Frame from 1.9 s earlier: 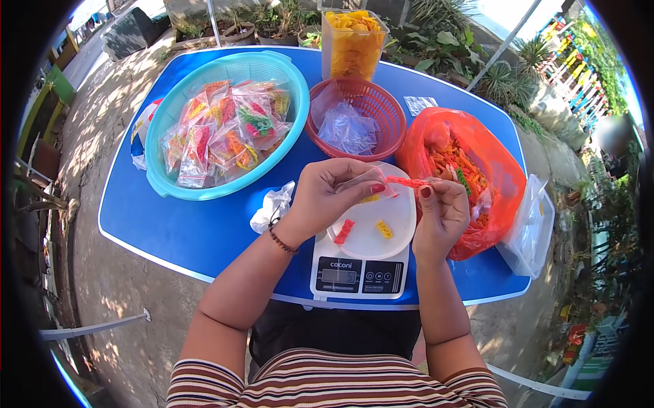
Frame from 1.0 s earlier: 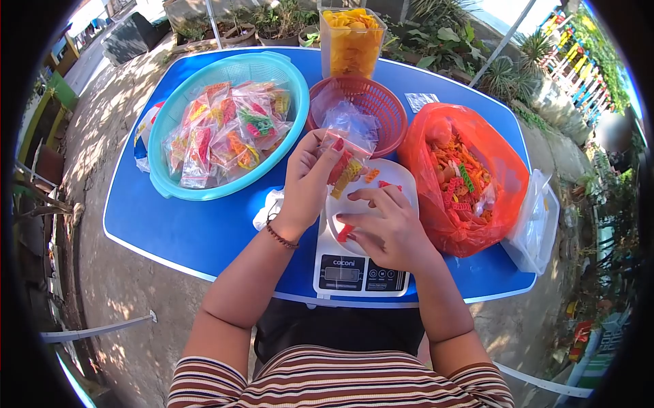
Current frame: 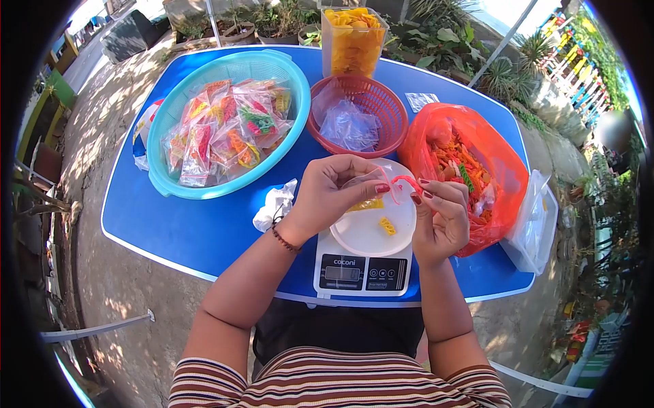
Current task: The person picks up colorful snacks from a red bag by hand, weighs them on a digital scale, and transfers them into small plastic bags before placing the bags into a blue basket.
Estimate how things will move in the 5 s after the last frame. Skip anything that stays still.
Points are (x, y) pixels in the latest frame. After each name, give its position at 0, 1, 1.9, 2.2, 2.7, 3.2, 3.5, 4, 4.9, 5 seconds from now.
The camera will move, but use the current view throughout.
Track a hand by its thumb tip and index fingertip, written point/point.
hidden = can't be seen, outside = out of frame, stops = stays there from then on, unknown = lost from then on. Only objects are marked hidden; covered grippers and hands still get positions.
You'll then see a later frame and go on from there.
small clear zip bag: (370, 191) (375, 189) (377, 189) (380, 194) (396, 190) (368, 176) (369, 189) (379, 195) (349, 167) (352, 170)
small red snack: hidden hidden hidden hidden hidden (392, 187) (407, 171) (399, 188) hidden hidden
small orange snack: (375, 175) (375, 175) (375, 175) (375, 175) (375, 175) (375, 175) (375, 175) (375, 175) (375, 175) (378, 190)
left hand: (381, 188)/(380, 173) (379, 189)/(380, 176) (384, 199)/(383, 178) (386, 204)/(391, 183) (388, 205)/(396, 185) (372, 176)/(377, 168) (376, 182)/(377, 176) (383, 195)/(388, 182) (334, 138)/(354, 142) (338, 142)/(356, 145)
right hand: (415, 193)/(425, 197) (415, 189)/(424, 193) (408, 190)/(421, 188) (404, 192)/(412, 189) (389, 209)/(387, 198) (403, 194)/(403, 182) (414, 180)/(413, 171) (411, 194)/(422, 186) (386, 197)/(380, 176) (385, 200)/(379, 183)

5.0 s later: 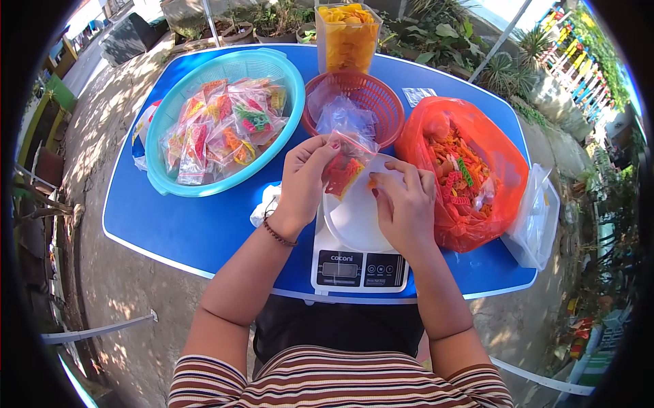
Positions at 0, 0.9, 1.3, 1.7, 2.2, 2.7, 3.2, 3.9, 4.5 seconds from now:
small clear zip bag: (346, 164) (367, 188) (371, 190) (371, 187) (371, 187) (370, 188) (369, 195) (377, 176) (369, 170)
small orange snack: (372, 184) (400, 179) (398, 179) (410, 177) (409, 175) (402, 176) (398, 184) hidden hidden
yellow lattice snack: (385, 220) (385, 220) (385, 220) (385, 220) (385, 220) (385, 220) (385, 220) (385, 220) (396, 178)
left hand: (331, 136)/(350, 139) (374, 187)/(378, 170) (377, 190)/(382, 172) (376, 189)/(382, 164) (376, 191)/(383, 164) (376, 191)/(382, 166) (373, 182)/(383, 172) (370, 167)/(378, 171) (364, 160)/(369, 156)
right hand: (382, 195)/(376, 178) (405, 189)/(416, 181) (403, 186)/(412, 179) (413, 185)/(423, 179) (415, 184)/(425, 181) (406, 185)/(417, 179) (399, 190)/(409, 183) (395, 186)/(402, 177) (407, 179)/(407, 171)

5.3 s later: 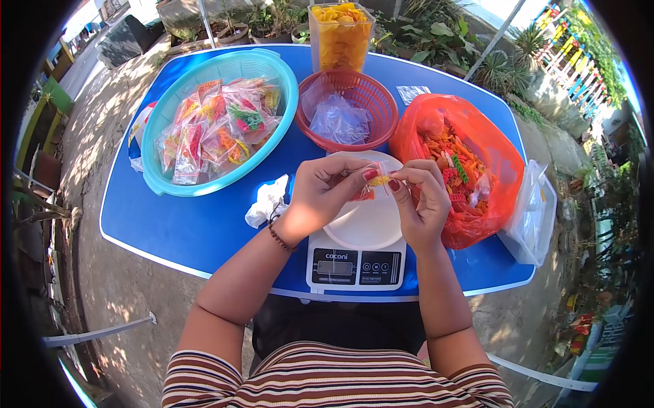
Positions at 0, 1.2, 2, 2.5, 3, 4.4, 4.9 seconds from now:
small clear zip bag: (368, 184) (372, 181) (369, 184) (381, 153) (239, 131) hidden hidden
left hand: (367, 176)/(374, 168) (367, 176)/(371, 165) (362, 170)/(361, 166) (359, 177)/(368, 141) (226, 148)/(224, 129) (416, 196)/(434, 172) (437, 192)/(443, 188)
right hand: (390, 182)/(394, 177) (397, 176)/(400, 169) (373, 194)/(396, 171) (379, 178)/(401, 159) (252, 150)/(252, 128) (465, 160)/(464, 151) (470, 179)/(471, 165)

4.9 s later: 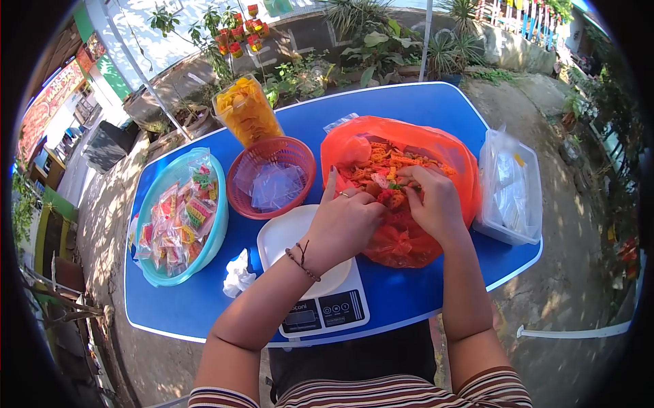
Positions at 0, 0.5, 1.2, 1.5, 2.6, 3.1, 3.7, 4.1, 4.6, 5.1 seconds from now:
green lattice snack: (396, 187) (397, 200) (316, 248) stops
long orange lattice snack: hidden hidden hidden hidden hidden hidden (329, 228) (315, 241) stops
left hand: (372, 221)/(380, 213) (356, 221)/(353, 213) (285, 231)/(285, 242) (303, 234)/(303, 228) (388, 206)/(399, 189) (386, 229)/(396, 205) (293, 225)/(299, 214) (253, 226)/(253, 214) (251, 222)/(249, 209) (259, 226)/(255, 215)
right hand: (406, 192)/(402, 178) (395, 206)/(387, 192) (328, 238)/(317, 216) (419, 169)/(414, 154) (426, 199)/(418, 185) (425, 198)/(419, 184) (343, 239)/(346, 231) (314, 242)/(310, 234) (266, 193)/(270, 183) (276, 202)/(286, 190)

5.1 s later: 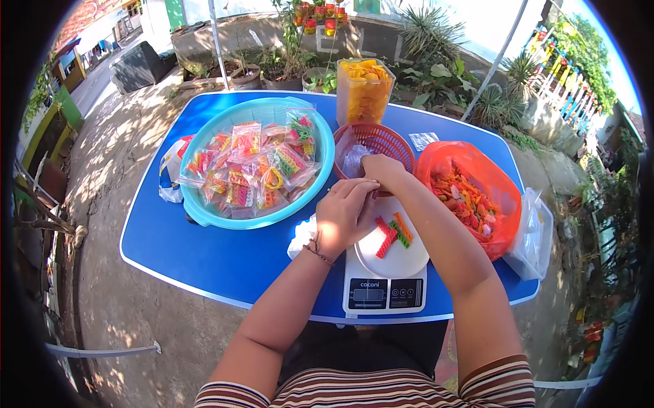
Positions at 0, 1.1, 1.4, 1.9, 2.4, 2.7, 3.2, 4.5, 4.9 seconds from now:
small clear zip bag: hidden (371, 160) (382, 191) (385, 209) (399, 224) (396, 229) (404, 232) (384, 218) (390, 231)
long red lattice snack: (385, 246) (385, 246) (385, 246) (385, 246) (385, 246) (385, 246) (385, 246) (415, 219) (395, 232)
left hand: (369, 198)/(375, 185) (363, 191)/(363, 162) (366, 198)/(371, 185) (383, 206)/(386, 195) (394, 222)/(398, 216) (386, 229)/(395, 220) (404, 246)/(416, 215) (403, 247)/(390, 197) (398, 240)/(406, 204)
right hand: (361, 182)/(368, 174) (384, 168)/(376, 165) (399, 190)/(394, 181) (407, 228)/(410, 224) (413, 226)/(416, 213) (404, 240)/(404, 232) (412, 238)/(413, 228) (430, 219)/(435, 213) (405, 235)/(410, 230)

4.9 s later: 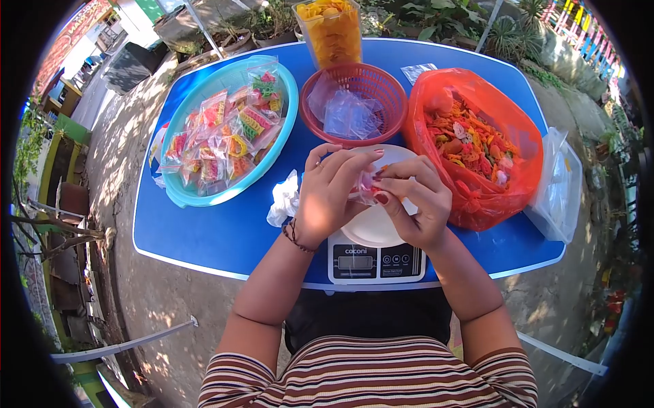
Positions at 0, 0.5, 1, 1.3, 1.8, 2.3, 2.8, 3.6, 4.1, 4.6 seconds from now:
small clear zip bag: (365, 188) (380, 192) (356, 179) (348, 178) (348, 182) (345, 184) (348, 187) (364, 175) (353, 167) (354, 167)
green lattice snack: (389, 190) (389, 190) (389, 190) (389, 190) (389, 190) (389, 190) (389, 190) (395, 196) (398, 199) (406, 184)
long orange lattice snack: (394, 184) (394, 184) (394, 184) (391, 181) (386, 175) (381, 171) (378, 176) hidden hidden hidden
left hand: (379, 196)/(378, 153) (386, 207)/(385, 142) (390, 200)/(357, 129) (383, 197)/(357, 133) (379, 186)/(361, 154) (379, 191)/(362, 157) (379, 198)/(359, 170) (384, 193)/(371, 138) (379, 188)/(349, 128) (374, 181)/(352, 142)
right hand: (380, 193)/(383, 186) (389, 181)/(395, 173) (406, 171)/(398, 153) (394, 179)/(389, 170) (413, 174)/(416, 163) (407, 170)/(407, 162) (398, 176)/(399, 170) (386, 184)/(383, 174) (384, 194)/(379, 184) (400, 177)/(390, 163)

